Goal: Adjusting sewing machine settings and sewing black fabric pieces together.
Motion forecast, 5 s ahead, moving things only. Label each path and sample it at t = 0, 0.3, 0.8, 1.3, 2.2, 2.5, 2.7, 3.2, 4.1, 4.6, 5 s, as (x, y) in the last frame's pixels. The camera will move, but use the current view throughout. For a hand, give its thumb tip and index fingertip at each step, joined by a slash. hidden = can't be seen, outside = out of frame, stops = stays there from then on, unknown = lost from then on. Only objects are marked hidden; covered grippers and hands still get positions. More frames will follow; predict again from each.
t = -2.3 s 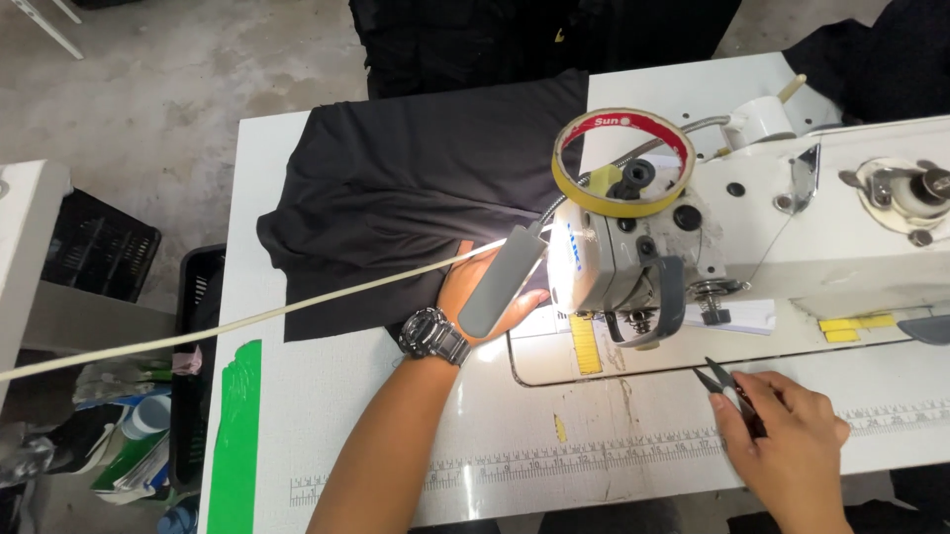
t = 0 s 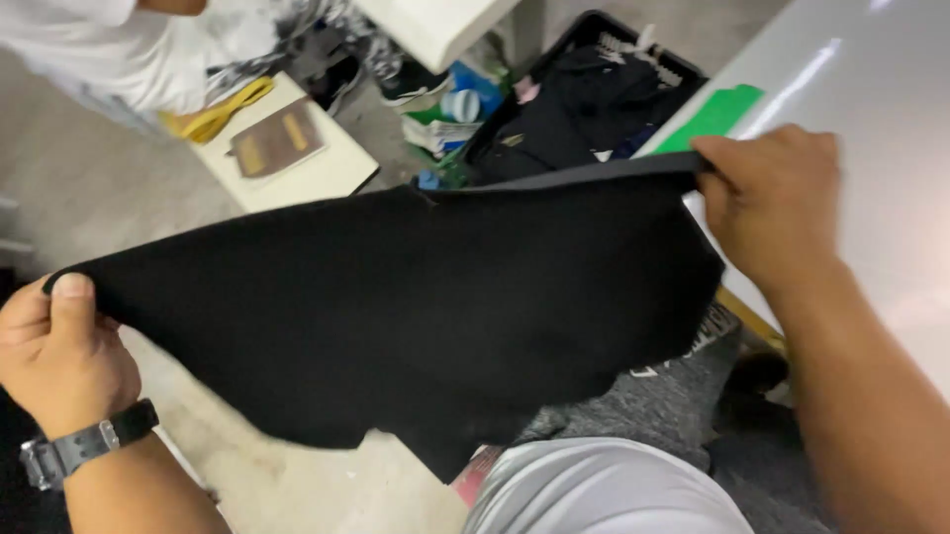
black sewn fabric piece: (408, 304) (344, 261) (430, 335) hidden hidden hidden hidden hidden hidden hidden hidden
stack of black fabric pieces: hidden (422, 374) (426, 354) (428, 342) (390, 354) (432, 291) (458, 227) (308, 371) (400, 367) (401, 358) (391, 372)
left hand: (98, 340)/(69, 285) outside/(25, 457) (376, 499)/(380, 451) (352, 427)/(401, 411) (343, 420)/(338, 398) (387, 269)/(392, 269) (372, 171)/(372, 182) (135, 516)/(171, 453) (308, 499)/(316, 481) (320, 500)/(329, 487) (285, 509)/(296, 490)
right hand: (758, 159)/(750, 126) (600, 171)/(564, 154) (650, 348)/(650, 314) (806, 427)/(813, 419) (646, 393)/(670, 355) (512, 382)/(534, 274) (534, 265)/(540, 243) (407, 459)/(387, 428) (487, 364)/(441, 346) (485, 383)/(467, 366) (488, 385)/(530, 359)

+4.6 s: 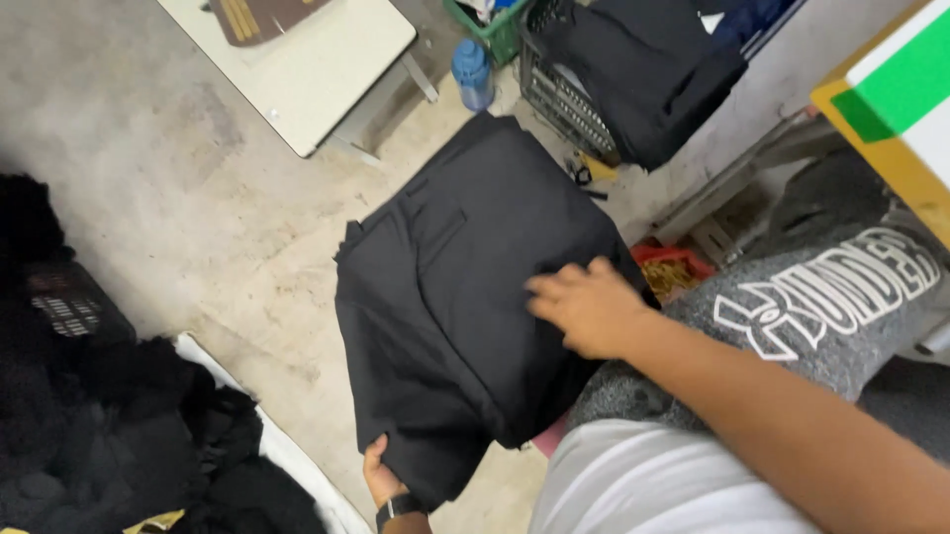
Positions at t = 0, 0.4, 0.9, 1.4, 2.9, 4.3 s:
stack of black fabric pieces: (475, 297) (467, 310) (514, 251) (532, 255) (600, 174) (476, 267)
black thread snips: hidden hidden (710, 336) (747, 330) (778, 349) (775, 319)
left hand: (384, 437)/(389, 420) (353, 452)/(359, 428) (585, 316)/(551, 289) (520, 267)/(509, 246) (623, 195)/(574, 142) (461, 344)/(436, 310)
right hand: (581, 330)/(555, 308) (590, 337)/(634, 302) (682, 352)/(688, 321) (710, 335)/(712, 306) (746, 355)/(745, 323) (749, 327)/(735, 292)

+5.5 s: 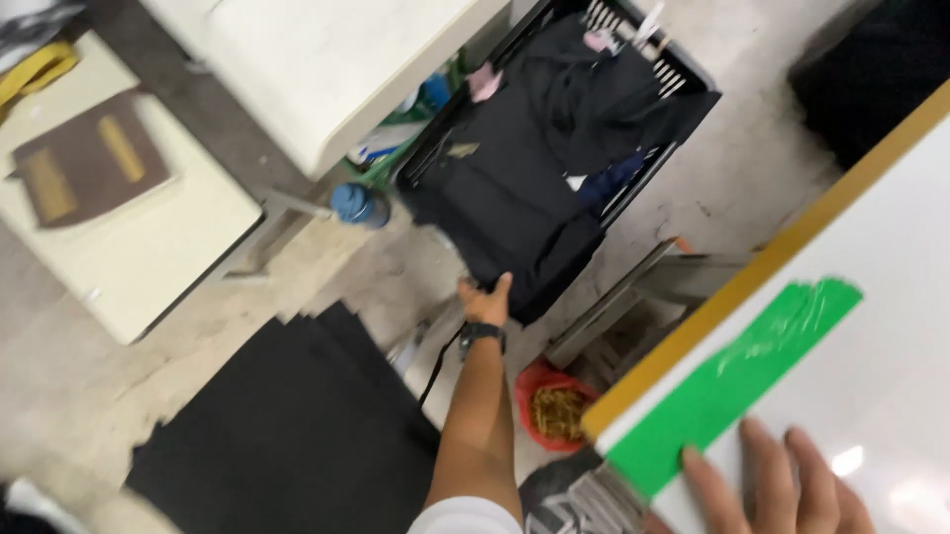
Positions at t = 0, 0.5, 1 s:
left hand: (511, 275)/(462, 278) (498, 287)/(484, 289) (458, 275)/(428, 272)

